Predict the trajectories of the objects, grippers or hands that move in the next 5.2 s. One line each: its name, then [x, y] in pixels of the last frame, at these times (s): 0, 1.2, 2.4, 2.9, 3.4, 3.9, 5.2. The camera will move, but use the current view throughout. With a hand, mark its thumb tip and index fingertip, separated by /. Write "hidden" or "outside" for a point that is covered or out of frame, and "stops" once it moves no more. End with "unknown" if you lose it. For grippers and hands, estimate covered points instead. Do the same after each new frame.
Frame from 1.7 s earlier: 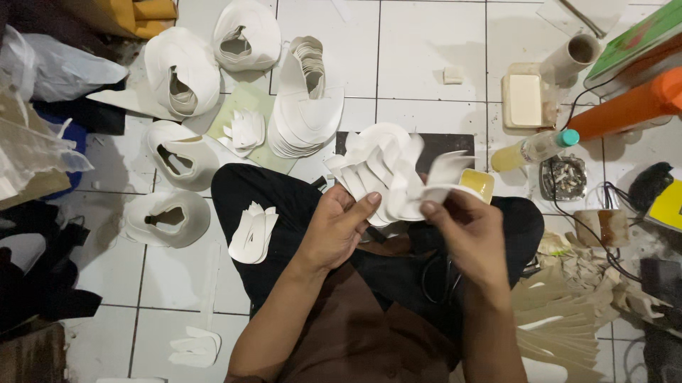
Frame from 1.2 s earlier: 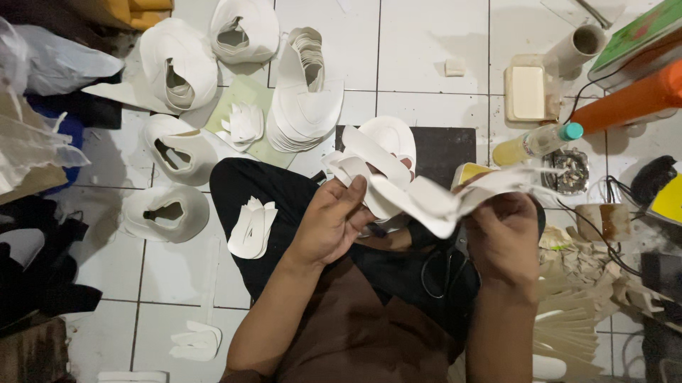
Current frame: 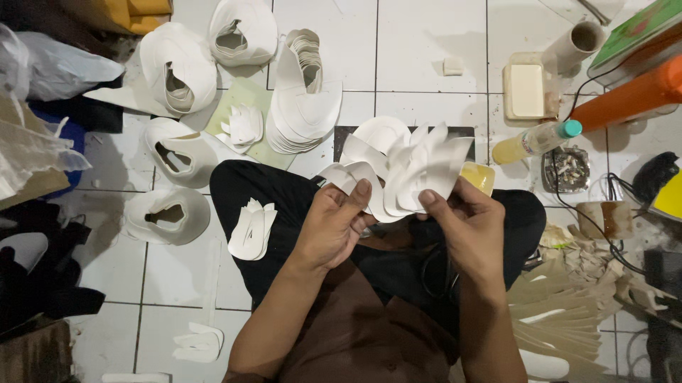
bunch of white U-shaped cutouts: [396, 179] [398, 188] [383, 182] [382, 183] [385, 184] [386, 196] [301, 221]
white U-shaped cutout: hidden hidden hidden hidden hidden [526, 171] [390, 184]
left hand: [364, 194]/[374, 189] [366, 182]/[400, 182] [385, 207]/[385, 193] [392, 202]/[391, 185] [392, 204]/[394, 185] [376, 211]/[388, 196] [307, 233]/[314, 207]
right hand: [429, 198]/[435, 187] [436, 202]/[451, 187] [453, 199]/[449, 197] [542, 209]/[538, 200] [446, 194]/[441, 201] [500, 191]/[503, 180] [350, 235]/[342, 206]

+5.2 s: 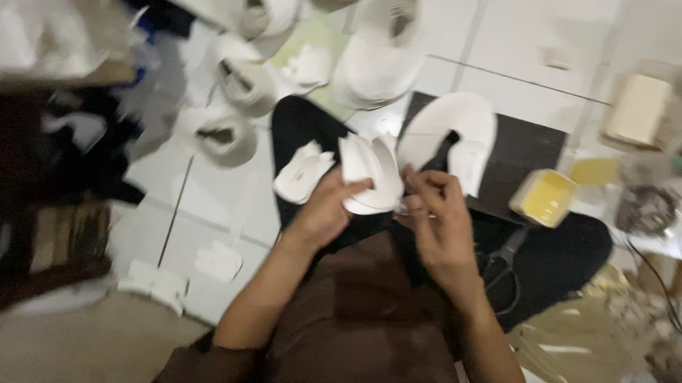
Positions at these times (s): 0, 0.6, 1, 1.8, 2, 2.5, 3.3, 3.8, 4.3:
bunch of white U-shaped cutouts: [370, 172] [194, 227] [238, 199] [250, 189] stops
bunch of white U-shaped cutouts: [218, 262] [218, 262] [218, 262] [213, 242] [230, 231] [305, 183] [406, 192] [373, 181] [240, 250]
white U-shaped cutout: hidden hidden hidden hidden hidden hidden [494, 222] [484, 219] [535, 219]
left hand: [367, 187]/[378, 163] [214, 228]/[209, 228] [250, 204]/[237, 200] [215, 249]/[208, 264] [152, 236]/[150, 236] [292, 219]/[287, 193] [393, 214]/[412, 202] [363, 206]/[373, 182] [243, 274]/[240, 256]
right hand: [417, 203]/[416, 171] [369, 217]/[367, 205] [365, 218]/[361, 211] [384, 223]/[382, 216] [388, 217]/[388, 210] [362, 233]/[374, 200] [530, 223]/[530, 222] [502, 233]/[520, 225] [562, 239]/[552, 245]

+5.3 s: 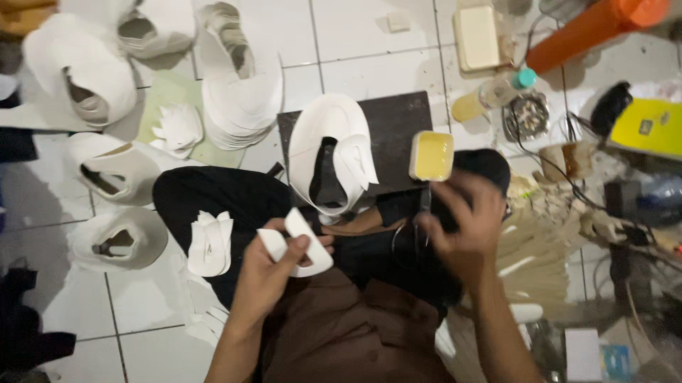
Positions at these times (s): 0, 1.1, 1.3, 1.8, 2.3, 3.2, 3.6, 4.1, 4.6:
white U-shaped cutout: [355, 162] [355, 162] [355, 162] [355, 162] [365, 141] [390, 157] [383, 161] stops
white U-shaped cutout: [298, 247] [311, 261] [305, 251] [332, 211] [296, 223] [314, 227] [299, 245] [303, 249] [318, 286]
white shoe upper: [329, 152] [329, 152] [329, 152] [330, 150] [311, 152] [321, 151] stops
left hand: [309, 244]/[312, 238] [320, 251]/[315, 263] [312, 242]/[311, 248] [344, 222]/[342, 222] [310, 229]/[307, 227] [322, 236]/[324, 230] [294, 227]/[299, 232] [303, 245]/[304, 239] [314, 274]/[312, 269]
right hand: [423, 225]/[433, 197] [435, 200]/[440, 186] [435, 202]/[443, 189] [383, 197]/[400, 161] [379, 175]/[394, 140] [372, 185]/[375, 154] [360, 194]/[398, 152] [335, 245]/[366, 188] [337, 285]/[361, 214]

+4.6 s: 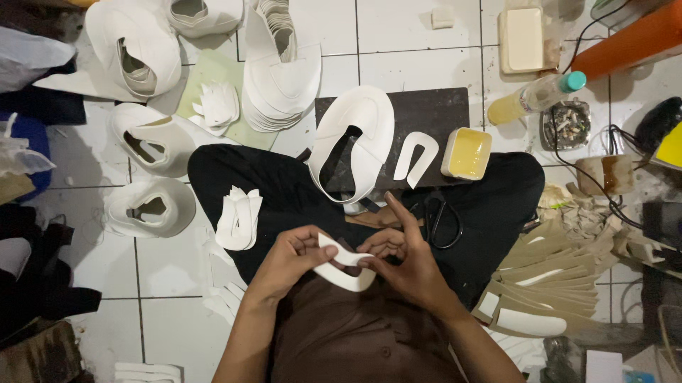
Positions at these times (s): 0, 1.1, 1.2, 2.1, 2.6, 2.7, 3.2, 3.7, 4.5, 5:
white U-shaped cutout: [344, 266] [379, 238] [372, 234] [381, 165] [347, 210] [330, 210] [323, 240] [319, 253] [252, 264] [169, 232]
white shoe upper: [353, 143] [353, 143] [353, 143] [353, 143] [353, 143] [353, 143] [364, 129] [360, 134] [367, 134] [367, 134]
left hand: [341, 254]/[338, 250] [358, 238]/[370, 209] [367, 260]/[372, 225] [137, 65]/[129, 64] [304, 168]/[305, 135] [331, 212]/[339, 189] [324, 240]/[310, 241] [300, 262]/[296, 260] [229, 281]/[231, 279] [148, 247]/[145, 235]
right hand: [363, 267]/[393, 200] [395, 228]/[431, 175] [384, 221]/[421, 167] [389, 159]/[432, 110] [363, 201]/[396, 139] [349, 204]/[377, 146] [372, 183]/[372, 144] [360, 193]/[370, 148] [368, 191]/[399, 148] [364, 195]/[391, 154]

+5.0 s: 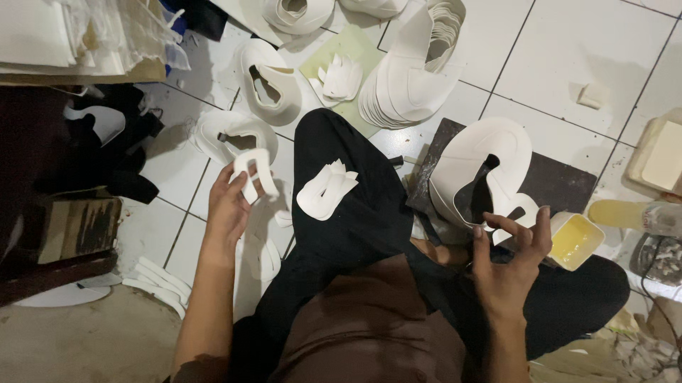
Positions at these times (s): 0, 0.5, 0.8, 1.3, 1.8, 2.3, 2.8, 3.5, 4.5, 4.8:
white U-shaped cutout: [255, 173] [231, 204] stops
white U-shaped cutout: hidden hidden hidden [414, 103] [468, 272] [494, 286] [521, 312] [534, 308] [513, 270] [505, 263]
left hand: [247, 181]/[245, 169] [252, 142]/[243, 130] [330, 96]/[334, 97] [432, 154]/[420, 143] [476, 281]/[478, 269] [512, 282]/[514, 280] [546, 313]/[546, 301] [547, 302]/[540, 298] [530, 276]/[519, 283] [521, 265]/[506, 276]
right hand: [482, 237]/[544, 217] [486, 233]/[551, 210] [507, 244]/[581, 226] [519, 235]/[616, 206] [483, 305]/[566, 279] [514, 326]/[588, 303] [561, 343]/[558, 312] [596, 358]/[572, 309] [535, 329]/[537, 290] [541, 343]/[540, 298]

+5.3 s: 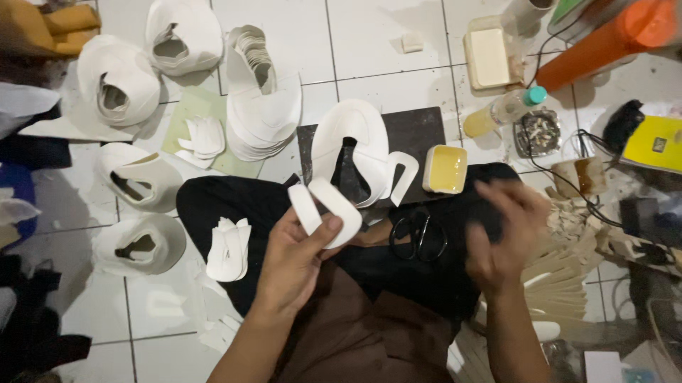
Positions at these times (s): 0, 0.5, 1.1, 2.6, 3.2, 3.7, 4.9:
white U-shaped cutout: [325, 213] [317, 211] [353, 210] [357, 205] [365, 245] [367, 264] [362, 249]
left hand: [340, 218]/[335, 206] [339, 223]/[335, 200] [379, 220]/[367, 196] [362, 230]/[351, 190] [376, 277]/[385, 232] [383, 272]/[384, 269] [373, 240]/[380, 232]
right hand: [465, 237]/[474, 205] [445, 195]/[447, 187] [456, 254]/[435, 226] [392, 246]/[461, 187] [394, 263]/[454, 189] [424, 257]/[401, 247] [424, 250]/[392, 244]

